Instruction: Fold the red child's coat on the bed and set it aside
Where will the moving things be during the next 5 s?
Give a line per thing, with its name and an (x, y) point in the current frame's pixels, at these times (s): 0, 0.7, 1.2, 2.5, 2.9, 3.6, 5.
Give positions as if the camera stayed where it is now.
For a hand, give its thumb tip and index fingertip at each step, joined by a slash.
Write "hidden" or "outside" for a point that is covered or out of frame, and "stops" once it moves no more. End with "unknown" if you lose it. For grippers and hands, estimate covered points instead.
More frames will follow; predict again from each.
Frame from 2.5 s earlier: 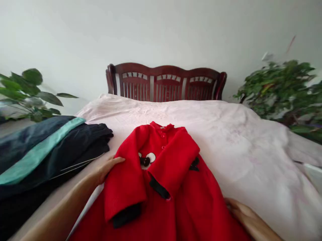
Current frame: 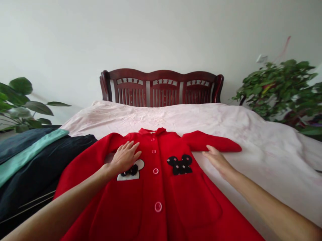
red child's coat: hidden (157, 193) (157, 193) (154, 207) (151, 215) (151, 215) hidden
left hand: (138, 151)/(137, 143) (132, 177)/(134, 163) outside/(113, 228) outside outside unknown

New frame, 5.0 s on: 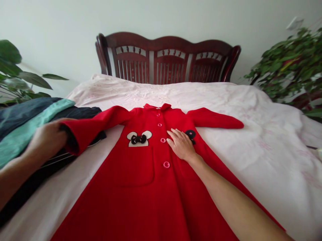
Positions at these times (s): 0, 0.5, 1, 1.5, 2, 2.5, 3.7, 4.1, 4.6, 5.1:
right hand: (168, 139)/(168, 131) (168, 138)/(167, 131) (167, 138)/(167, 131) (175, 133)/(173, 127) (176, 118)/(176, 117) (181, 123)/(182, 115) (174, 122)/(170, 114) (171, 121)/(167, 120) (167, 120)/(167, 122) (165, 127)/(165, 128)

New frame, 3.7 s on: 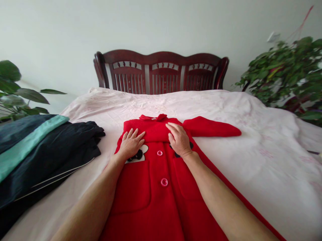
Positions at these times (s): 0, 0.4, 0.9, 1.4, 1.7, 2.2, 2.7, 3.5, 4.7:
right hand: (171, 134)/(166, 126) (167, 132)/(163, 131) (164, 131)/(163, 133) (161, 139)/(161, 140) (166, 137)/(165, 140) (164, 140)/(165, 143) (178, 136)/(176, 137) (174, 137)/(172, 138) (156, 137)/(155, 138)

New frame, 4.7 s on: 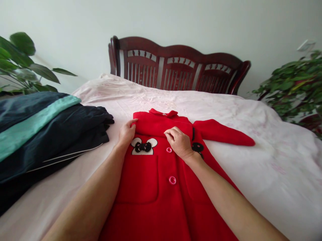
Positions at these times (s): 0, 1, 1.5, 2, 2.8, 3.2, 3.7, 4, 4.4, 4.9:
left hand: (134, 125)/(136, 120) (137, 127)/(138, 119) (135, 127)/(139, 119) (135, 126)/(138, 120) (135, 125)/(138, 120) (140, 124)/(143, 117) (149, 128)/(152, 127) (145, 120)/(147, 118) (146, 120)/(143, 107) (158, 128)/(158, 120)
right hand: (167, 133)/(165, 134) (143, 132)/(144, 134) (155, 123)/(153, 124) unknown

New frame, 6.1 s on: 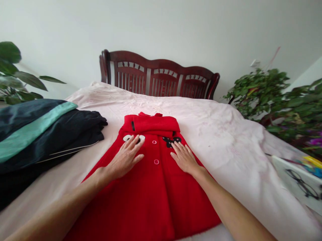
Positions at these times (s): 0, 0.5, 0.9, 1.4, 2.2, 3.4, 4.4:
left hand: (140, 154)/(143, 141) (136, 185)/(144, 166) (135, 190)/(143, 171) (142, 212)/(157, 192) (143, 233)/(165, 208) (145, 234)/(163, 206) (74, 211)/(79, 185)
right hand: (171, 153)/(172, 143) (176, 161)/(176, 149) (178, 173)/(177, 159) (188, 189)/(171, 177) (177, 161)/(175, 164) (176, 201)/(174, 205) (218, 188)/(215, 182)

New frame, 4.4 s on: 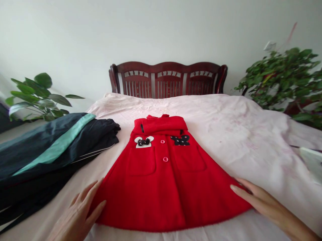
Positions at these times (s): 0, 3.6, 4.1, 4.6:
red child's coat: (165, 162) (171, 105) (169, 145) (169, 144)
left hand: (102, 200)/(103, 180) (139, 116)/(138, 107) (130, 141)/(138, 146) (156, 151)/(161, 141)
right hand: (231, 183)/(229, 178) (200, 115)/(204, 105) (213, 140)/(204, 137) (185, 150)/(181, 139)

